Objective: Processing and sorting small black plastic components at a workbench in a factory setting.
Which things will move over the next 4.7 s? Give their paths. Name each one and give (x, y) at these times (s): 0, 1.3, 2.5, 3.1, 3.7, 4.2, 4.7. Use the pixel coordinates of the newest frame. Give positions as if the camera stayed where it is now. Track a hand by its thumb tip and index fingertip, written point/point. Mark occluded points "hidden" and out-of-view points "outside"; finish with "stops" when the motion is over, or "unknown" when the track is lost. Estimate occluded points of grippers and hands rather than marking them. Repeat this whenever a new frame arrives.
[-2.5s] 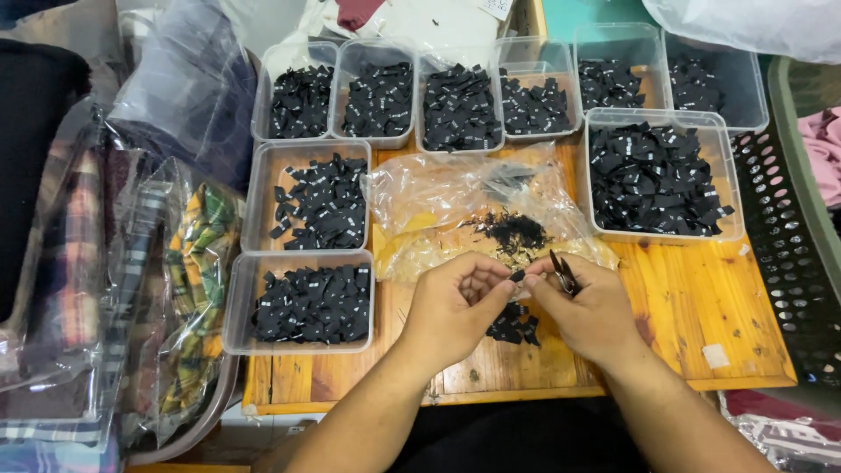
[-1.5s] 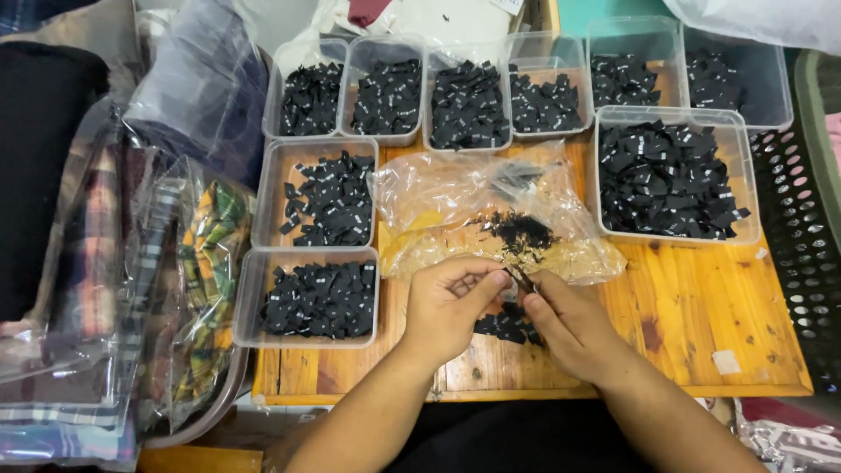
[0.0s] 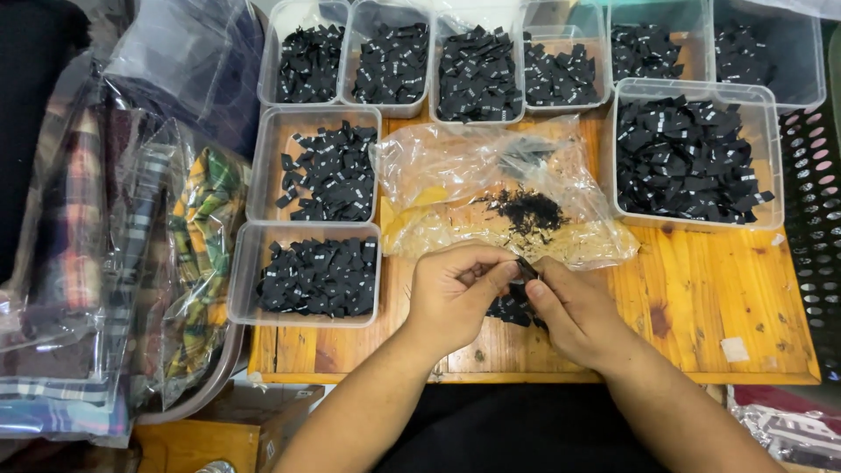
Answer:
black thread snips: (528, 271) (524, 265) (523, 250) (535, 246) (542, 249) (528, 252) (522, 255)
small black tag: (516, 263) (513, 258) (506, 246) (499, 236) (503, 240) (498, 237) (506, 247)
left hand: (512, 265)/(517, 259) (512, 262)/(518, 261) (500, 250)/(505, 242) (489, 236)/(495, 222) (497, 242)/(500, 228) (497, 243)/(496, 224) (504, 252)/(507, 245)
right hand: (532, 280)/(529, 298) (526, 274)/(524, 290) (534, 260)/(529, 293) (544, 264)/(528, 253) (544, 266)/(525, 257) (537, 267)/(520, 279) (531, 268)/(523, 284)

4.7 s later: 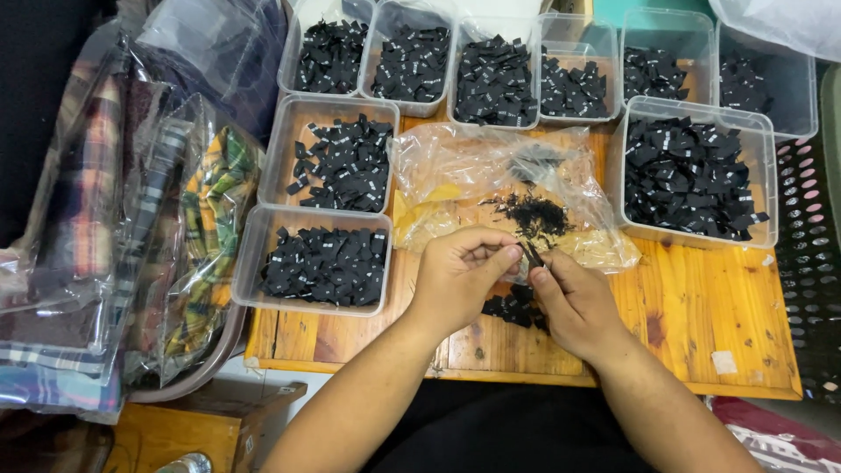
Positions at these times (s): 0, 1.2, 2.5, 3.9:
black thread snips: (531, 255) (531, 264) (529, 267) (561, 246)
right hand: (539, 268)/(530, 284) (539, 272)/(529, 289) (535, 275)/(530, 294) (570, 259)/(545, 266)

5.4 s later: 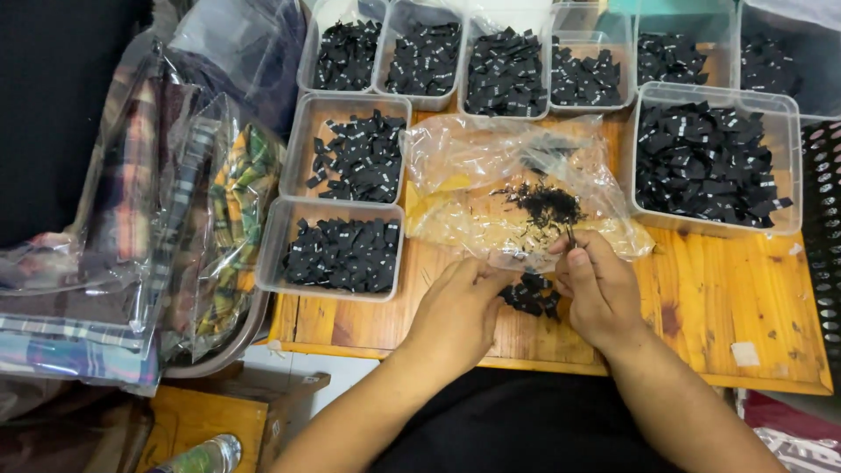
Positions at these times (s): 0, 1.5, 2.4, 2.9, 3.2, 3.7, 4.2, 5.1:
black thread snips: (572, 240) (565, 243) (545, 251) (544, 251) (544, 250) (537, 257) stops
small black tag: hidden (527, 260) (526, 244) (527, 245) (527, 241) (527, 244) (531, 248) (533, 251)
left hand: (502, 299)/(516, 274) (520, 268)/(526, 259) (525, 250)/(533, 243) (519, 251)/(532, 240) (522, 249)/(531, 231) (522, 249)/(531, 246) (525, 254)/(534, 250) (529, 258)/(536, 251)
right hand: (581, 250)/(552, 254) (574, 253)/(546, 258) (556, 264)/(537, 269) (554, 263)/(539, 275) (556, 261)/(537, 275) (550, 267)/(538, 280) stops

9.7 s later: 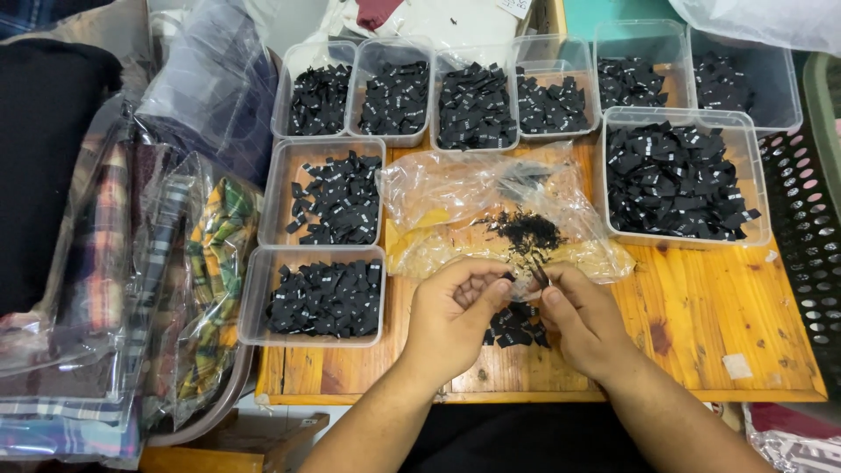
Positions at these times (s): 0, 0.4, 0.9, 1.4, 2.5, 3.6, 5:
left hand: (502, 283)/(508, 266) (493, 280)/(506, 265) (489, 277)/(487, 270) (492, 276)/(501, 262) (501, 278)/(500, 272) (439, 145)/(486, 104) (472, 335)/(480, 326)
right hand: (551, 295)/(530, 294) (544, 294)/(538, 273) (558, 284)/(537, 269) (557, 283)/(540, 271) (565, 281)/(544, 272) stops

